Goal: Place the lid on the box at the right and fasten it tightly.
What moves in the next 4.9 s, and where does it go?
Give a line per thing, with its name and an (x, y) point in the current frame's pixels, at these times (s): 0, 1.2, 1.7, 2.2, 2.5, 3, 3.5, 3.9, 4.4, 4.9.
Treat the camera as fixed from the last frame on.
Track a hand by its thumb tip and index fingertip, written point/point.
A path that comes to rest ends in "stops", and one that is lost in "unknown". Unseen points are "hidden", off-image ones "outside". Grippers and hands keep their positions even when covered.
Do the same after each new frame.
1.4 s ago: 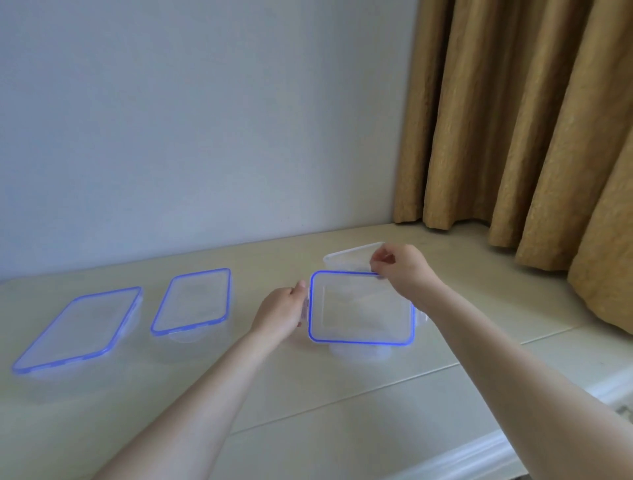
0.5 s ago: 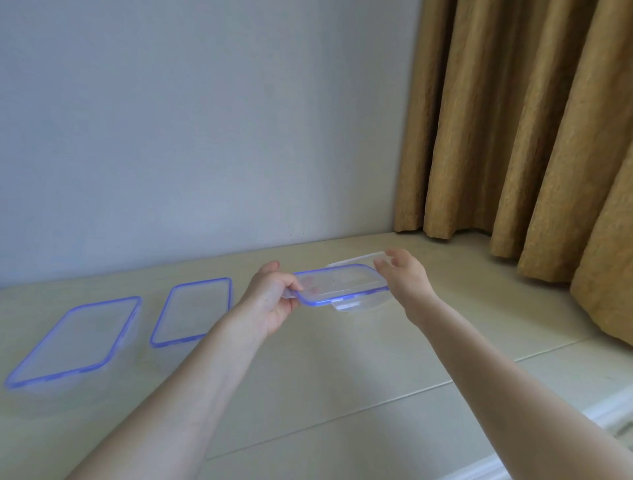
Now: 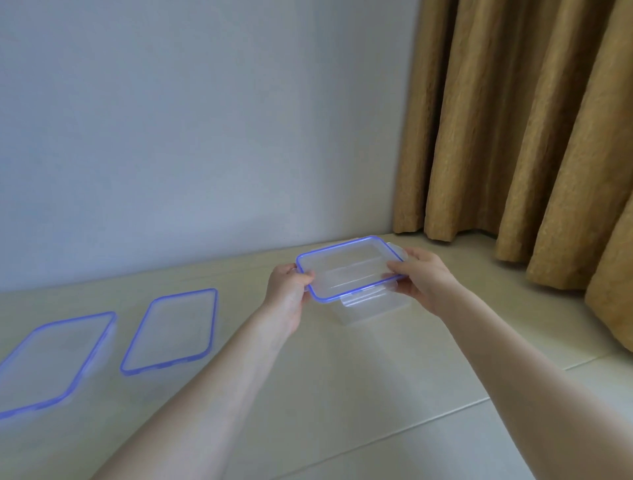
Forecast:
clear lid with blue rim: (351, 268) (345, 307) (333, 321) (333, 325) (333, 326) (332, 326) (330, 326) (331, 325) (333, 329) (336, 329)
clear plastic box: (368, 294) (347, 329) (331, 351) (328, 353) (327, 354) (326, 353) (324, 354) (325, 353) (328, 357) (331, 357)
left hand: (313, 277)/(316, 269) (290, 320)/(305, 299) (273, 328)/(284, 314) (276, 331)/(287, 320) (281, 322)/(287, 316) (303, 315)/(297, 300) (326, 334)/(318, 313) (333, 340)/(317, 312) (338, 349)/(320, 315) (313, 335)/(323, 317)
right hand: (387, 265)/(390, 255) (382, 286)/(396, 290) (377, 301)/(386, 308) (381, 309)/(376, 310) (380, 307)/(372, 303) (384, 298)/(389, 295) (394, 320)/(390, 334) (395, 323)/(387, 338) (362, 297)/(354, 285) (367, 302)/(362, 304)

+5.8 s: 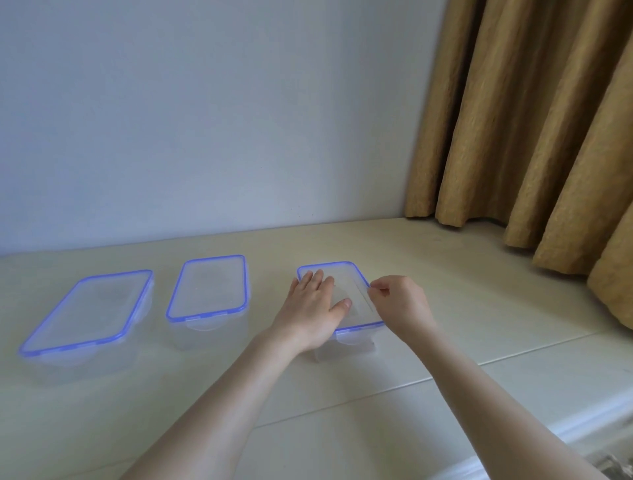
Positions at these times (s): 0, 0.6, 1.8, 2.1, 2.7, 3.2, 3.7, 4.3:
left hand: (345, 298)/(328, 275) (355, 302)/(329, 273) (340, 307)/(336, 284) (348, 301)/(324, 280) (343, 298)/(319, 274) (352, 313)/(320, 274) (351, 322)/(323, 274) (321, 304)/(329, 276)
right hand: (378, 289)/(376, 297) (377, 289)/(369, 293) (374, 266)/(379, 267) (387, 275)/(394, 276) (384, 281)/(383, 286) (385, 282)/(378, 285) (351, 268)/(342, 259) (368, 273)/(374, 280)

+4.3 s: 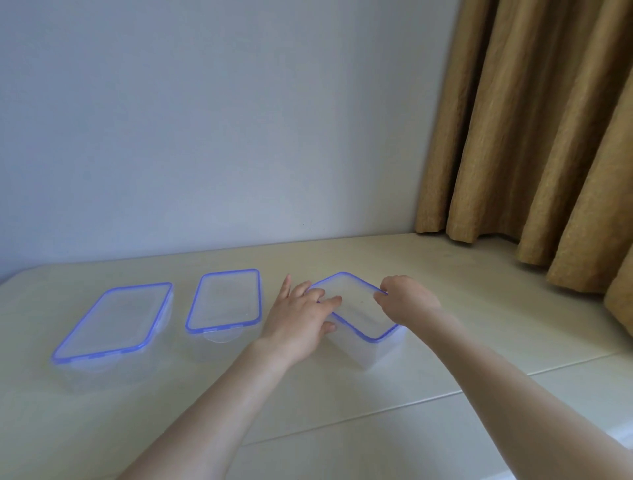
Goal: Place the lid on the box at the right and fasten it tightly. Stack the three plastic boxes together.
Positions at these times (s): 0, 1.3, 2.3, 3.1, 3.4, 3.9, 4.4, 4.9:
clear lid with blue rim: (357, 305) (345, 308) (345, 308) (338, 290) (311, 260) (238, 252) (219, 263) (217, 265)
clear plastic box: (356, 326) (345, 329) (346, 329) (338, 312) (313, 281) (243, 273) (225, 285) (226, 285)
left hand: (333, 318)/(340, 291) (348, 309)/(335, 288) (334, 302)/(310, 281) (318, 297)/(310, 290) (286, 264)/(290, 256) (209, 254)/(218, 247) (187, 266)/(188, 260) (170, 259)/(164, 255)
right hand: (379, 289)/(385, 295) (378, 300)/(377, 308) (383, 300)/(376, 301) (379, 305)/(376, 311) (349, 275)/(345, 276) (275, 261)/(276, 264) (255, 271)/(257, 274) (248, 248)/(257, 234)

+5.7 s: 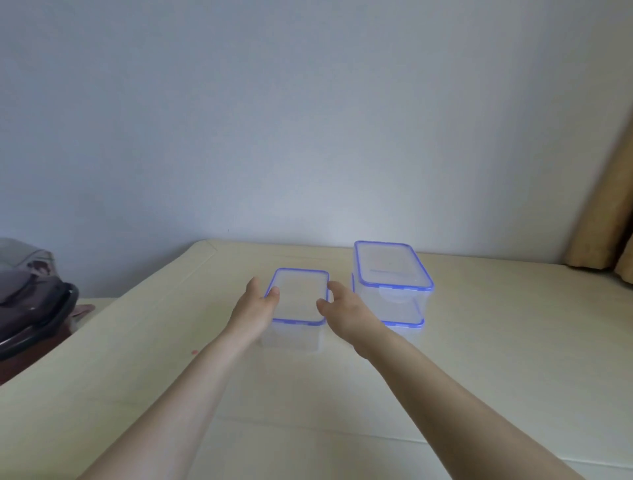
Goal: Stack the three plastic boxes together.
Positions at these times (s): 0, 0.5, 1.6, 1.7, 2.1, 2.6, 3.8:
clear lid with blue rim: (391, 264) (391, 264) (392, 225) (394, 227) (396, 228) (396, 228) (415, 218)
clear plastic box: (389, 285) (389, 285) (389, 285) (389, 285) (389, 285) (389, 285) (406, 265)
clear plastic box with blue-rimmed lid: (385, 316) (385, 316) (385, 316) (385, 316) (385, 316) (388, 321) (400, 295)
clear plastic box with blue-rimmed lid: (297, 310) (291, 292) (391, 245) (393, 246) (394, 248) (394, 248) (412, 233)
left hand: (275, 286)/(259, 281) (265, 285)/(273, 275) (369, 225)/(377, 231) (370, 225)/(376, 232) (350, 226)/(354, 231) (351, 284)/(378, 307) (365, 293)/(356, 283)
right hand: (321, 296)/(329, 278) (315, 287)/(319, 271) (428, 240)/(423, 227) (428, 240)/(425, 228) (451, 231)/(439, 241) (444, 289)/(428, 306) (453, 300)/(443, 298)

